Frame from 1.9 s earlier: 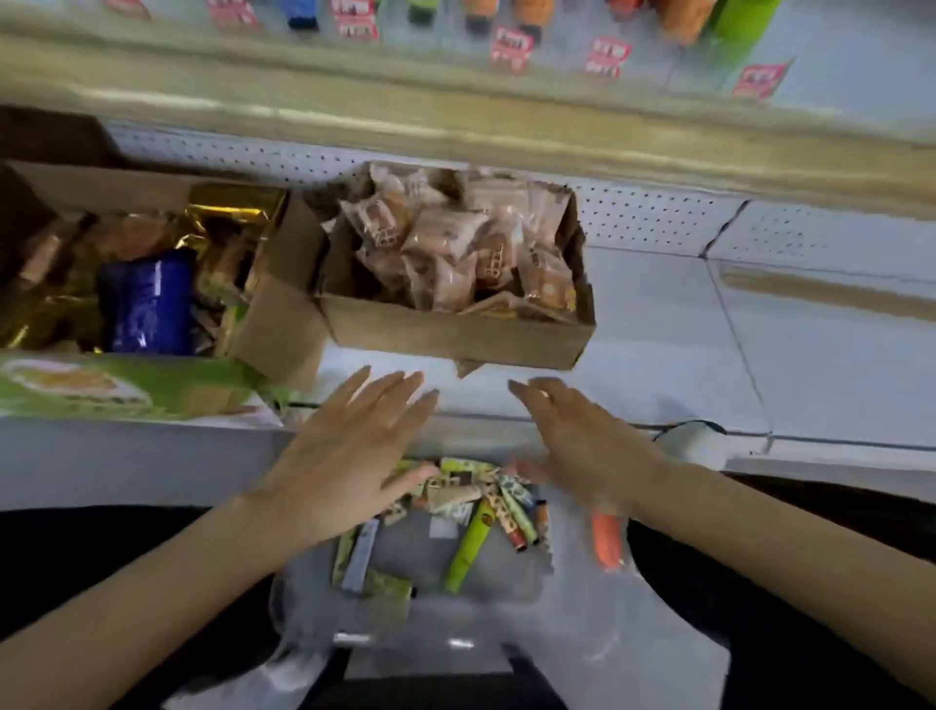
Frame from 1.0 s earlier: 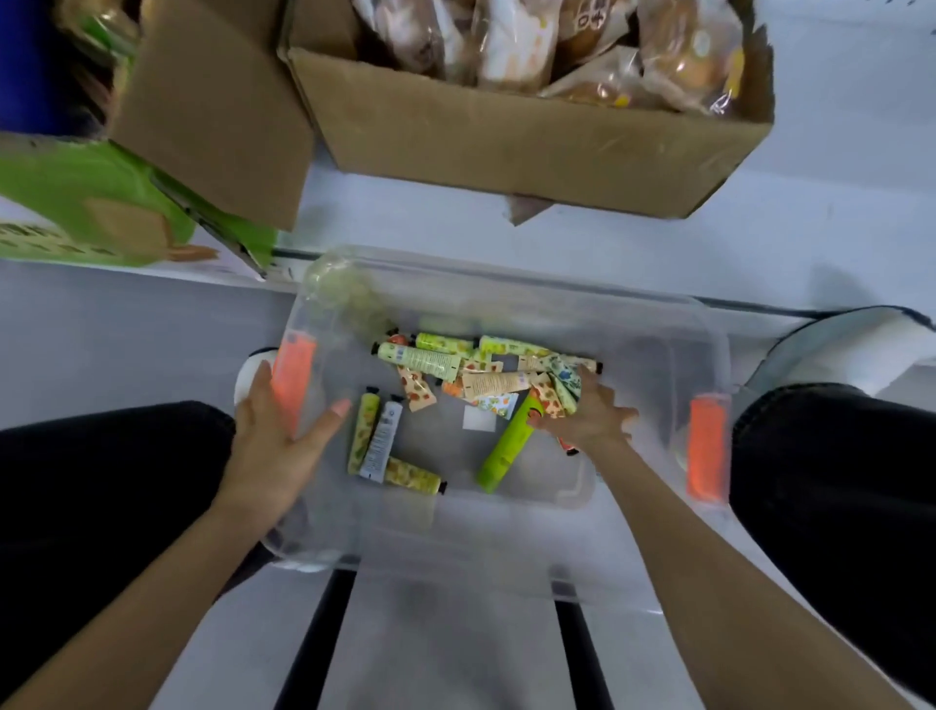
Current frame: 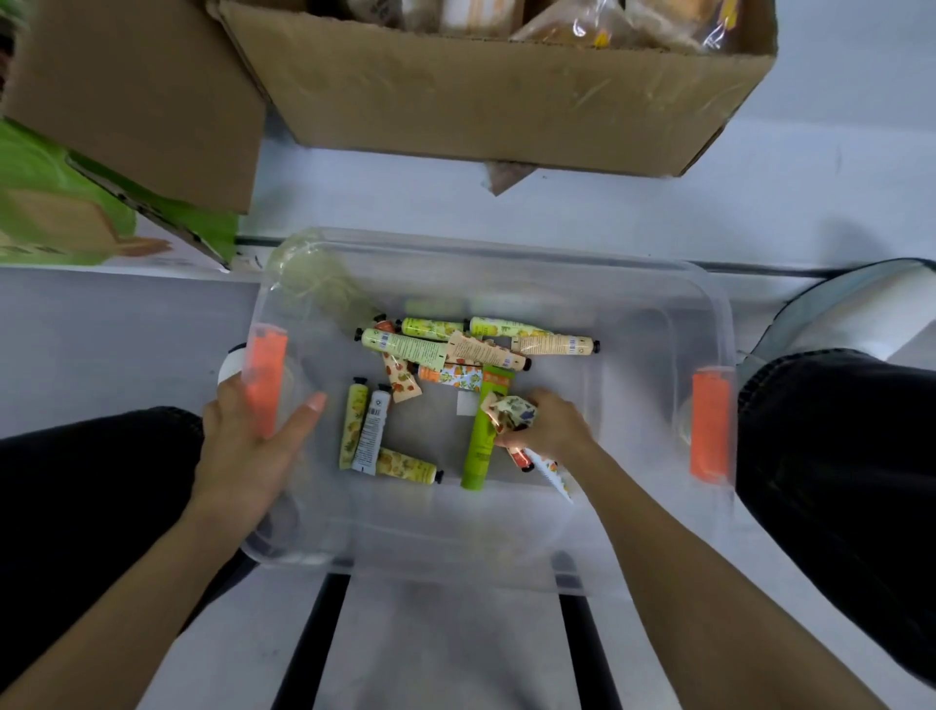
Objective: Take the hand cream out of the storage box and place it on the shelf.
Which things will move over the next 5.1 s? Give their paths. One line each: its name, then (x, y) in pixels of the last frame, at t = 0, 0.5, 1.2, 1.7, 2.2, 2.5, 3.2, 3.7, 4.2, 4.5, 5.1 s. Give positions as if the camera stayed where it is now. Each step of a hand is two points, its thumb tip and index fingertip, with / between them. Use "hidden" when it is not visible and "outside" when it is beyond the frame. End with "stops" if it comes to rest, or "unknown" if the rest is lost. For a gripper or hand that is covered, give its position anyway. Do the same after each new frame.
blue-flower hand cream tube: (516, 411) (537, 386) (741, 36) hidden hidden hidden hidden hidden hidden hidden hidden
pale green patterned hand cream tube: (503, 414) (514, 406) (605, 52) hidden hidden hidden hidden hidden hidden hidden hidden
light blue orange-print hand cream tube: (547, 468) (527, 467) (513, 371) (398, 62) hidden hidden hidden hidden hidden hidden hidden
cream strawberry-print hand cream tube: (505, 429) (494, 421) (499, 88) outside hidden hidden hidden hidden hidden hidden hidden
left hand: (326, 394)/(256, 378) (313, 394)/(239, 358) (525, 88)/(591, 234) unknown
right hand: (493, 437)/(523, 410) (486, 414)/(496, 412) (522, 67)/(493, 91) unknown

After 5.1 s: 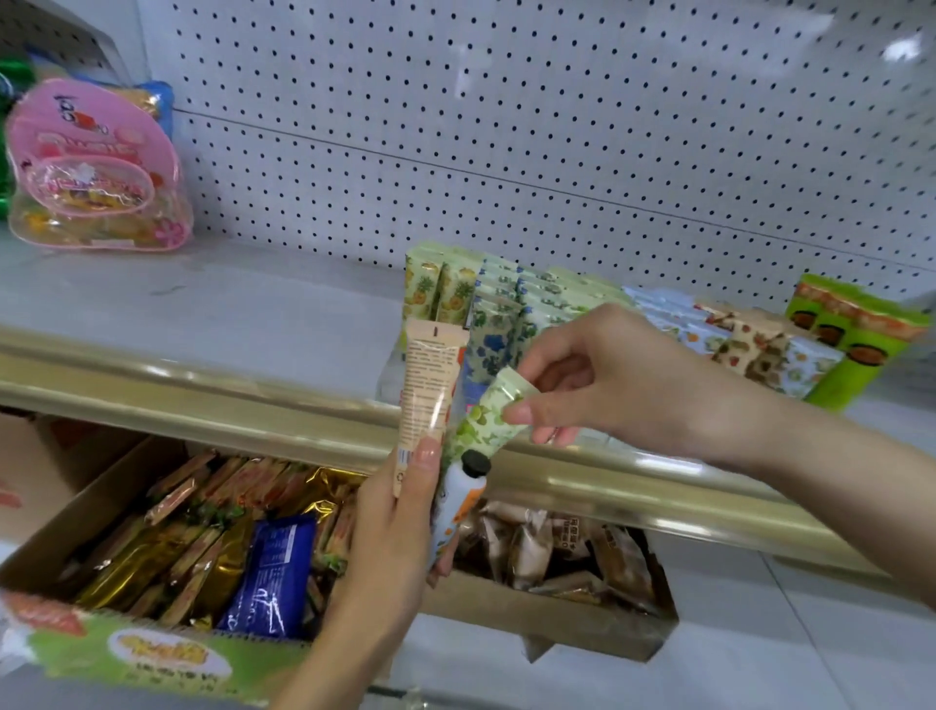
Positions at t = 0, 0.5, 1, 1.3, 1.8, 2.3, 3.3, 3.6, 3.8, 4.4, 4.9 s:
pale green patterned hand cream tube: (488, 420) (640, 327) (583, 358) (576, 363) stops
light blue orange-print hand cream tube: (455, 505) (486, 505) (489, 509) (487, 507) (492, 507) (545, 526) (739, 572) (742, 535) (765, 496) (849, 391) (824, 416)
cream strawberry-print hand cream tube: (426, 403) (464, 416) (471, 417) (470, 416) (475, 417) (527, 434) (622, 483) (598, 474) (596, 459) (591, 454) (612, 467)
left hand: (432, 444)/(453, 502) (480, 441)/(487, 492) (486, 440)/(492, 494) (483, 435)/(491, 494) (478, 456)/(502, 493) (547, 451)/(560, 497) (614, 497)/(627, 529) (569, 488)/(600, 487) (585, 497)/(598, 475) (596, 497)/(593, 463) (618, 510)/(611, 475)
right hand: (500, 417)/(516, 412) (666, 286)/(670, 293) (600, 323)/(607, 326) (586, 333)/(592, 330) (588, 343)/(588, 321) (608, 466)/(600, 455) (674, 502)/(669, 524) (724, 557)/(687, 495) (764, 506)/(745, 479) (850, 380)/(874, 375) (824, 400)/(851, 385)

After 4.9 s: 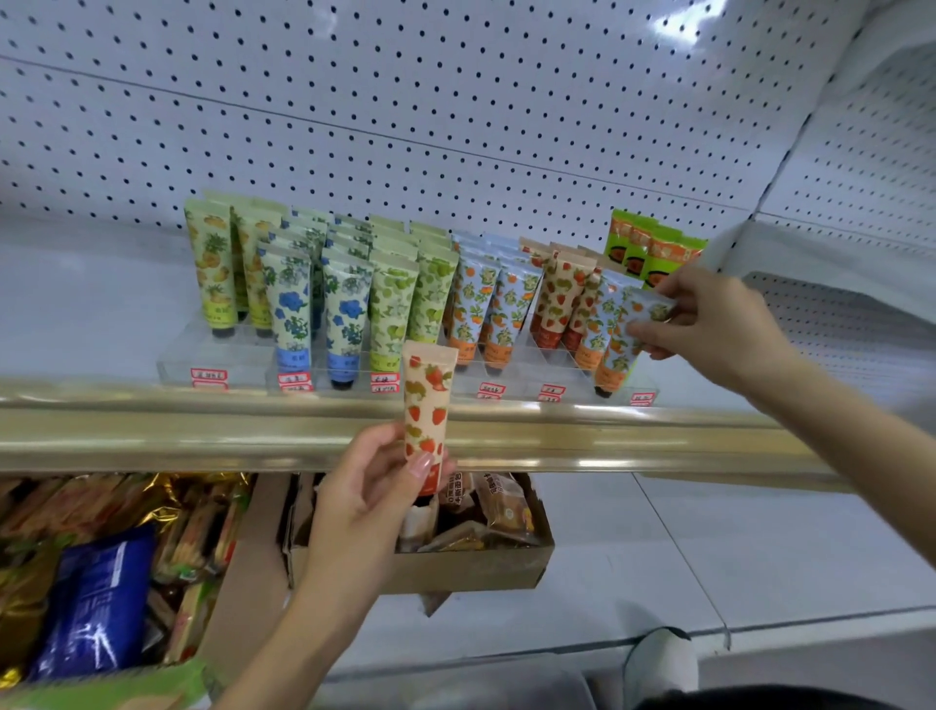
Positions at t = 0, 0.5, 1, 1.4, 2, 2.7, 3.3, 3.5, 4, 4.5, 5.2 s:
cream strawberry-print hand cream tube: (426, 417) (431, 418) (432, 416) (439, 418) (515, 429) (567, 401) (613, 348) (635, 329) (592, 258) (548, 282) (537, 296)
left hand: (429, 459)/(430, 425) (431, 461)/(432, 426) (435, 459)/(436, 426) (439, 459)/(441, 426) (516, 486)/(515, 451) (538, 489)/(543, 444) (592, 445)/(590, 410) (606, 420)/(604, 381) (541, 418)/(500, 389) (523, 443)/(500, 381) (518, 439)/(498, 378)
right hand: (626, 325)/(648, 309) (629, 323)/(633, 314) (620, 327)/(635, 327) (627, 334)/(640, 328) (502, 417)/(502, 428) (566, 377)/(561, 391) (614, 315)/(604, 337) (635, 305)/(639, 297) (600, 226)/(607, 225) (548, 252)/(562, 250) (536, 273)/(554, 265)

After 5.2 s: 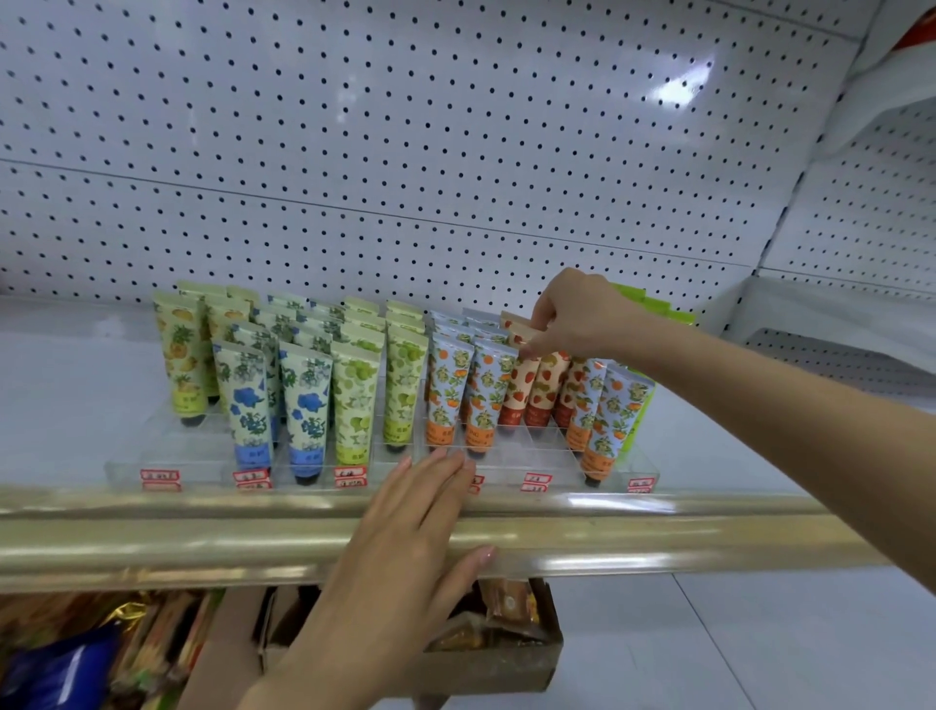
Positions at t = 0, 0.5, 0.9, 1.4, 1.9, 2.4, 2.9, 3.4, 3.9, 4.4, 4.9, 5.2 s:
cream strawberry-print hand cream tube: (519, 373) (523, 372) (539, 400) hidden hidden hidden hidden hidden hidden hidden hidden hidden
left hand: (493, 543)/(476, 468) (498, 556)/(480, 475) (501, 661)/(466, 545) outside outside outside outside outside outside stops
right hand: (517, 350)/(537, 340) (543, 349)/(533, 316) (600, 584)/(559, 455) outside outside outside outside outside outside outside outside outside

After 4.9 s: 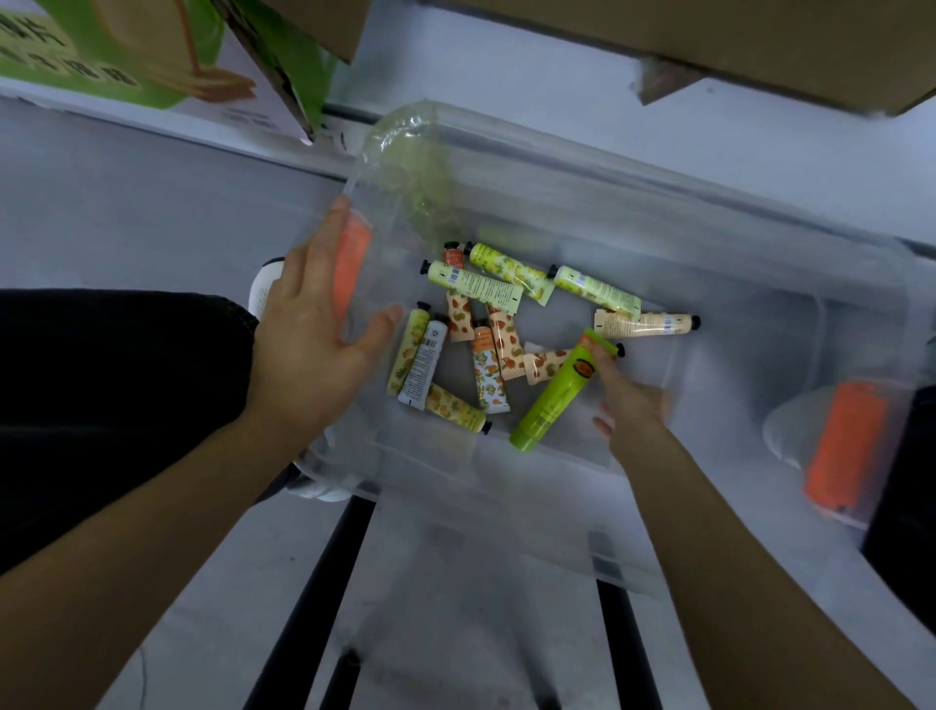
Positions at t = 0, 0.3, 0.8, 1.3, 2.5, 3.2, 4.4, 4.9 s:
cream strawberry-print hand cream tube: (553, 365) (553, 365) (559, 354) (513, 369) (525, 382) hidden hidden hidden
large lime green hand cream tube: (562, 391) (566, 386) (596, 366) (541, 368) (549, 393) hidden hidden hidden
right hand: (588, 341)/(614, 389) (550, 357)/(553, 381) (569, 335)/(573, 359) (493, 358)/(506, 344) (506, 371)/(512, 378) unknown

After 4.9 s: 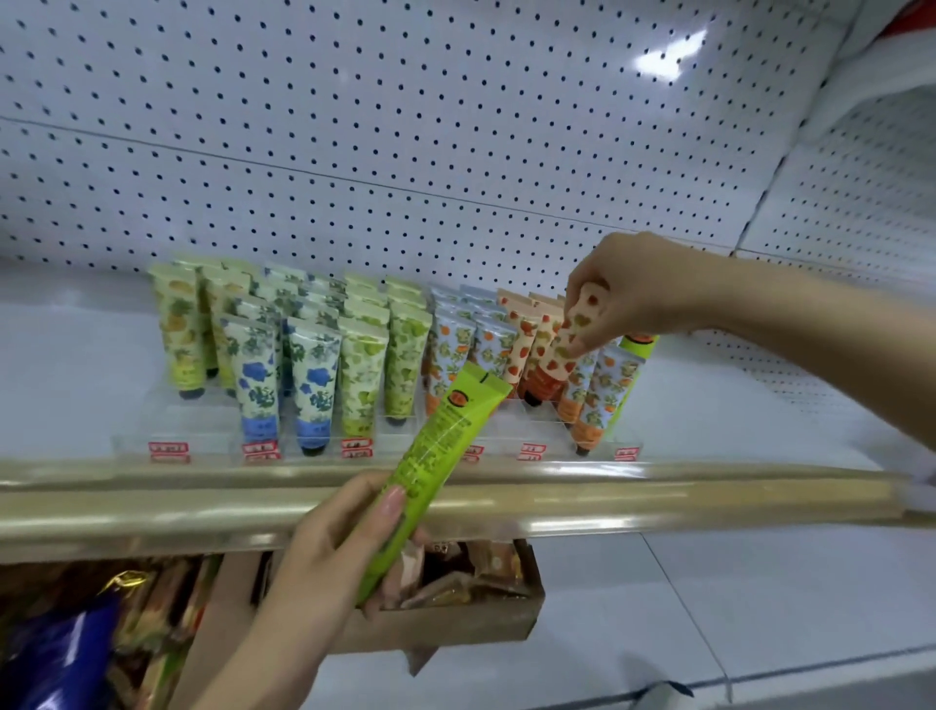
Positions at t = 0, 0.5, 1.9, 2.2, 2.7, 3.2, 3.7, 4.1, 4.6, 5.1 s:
cream strawberry-print hand cream tube: (566, 344) (558, 361) hidden (574, 378) (574, 378) (574, 378) (574, 378) (574, 378) (574, 378) hidden
large lime green hand cream tube: (427, 471) (420, 474) (494, 462) (671, 367) (666, 354) (633, 367) (629, 364) stops
left hand: (415, 505)/(420, 506) (411, 511)/(424, 501) (482, 495)/(523, 512) (513, 492)/(497, 447) (520, 503)/(482, 449) (519, 504)/(484, 446) (520, 504)/(484, 445) (516, 511)/(480, 445) (475, 587)/(440, 485) outside
right hand: (557, 357)/(569, 324) (547, 364)/(566, 318) (535, 450)/(528, 445) (720, 368)/(697, 360) (693, 334)/(698, 333) (670, 339)/(675, 333) (674, 336)/(676, 329) (680, 356)/(678, 261) (564, 585)/(516, 394) outside

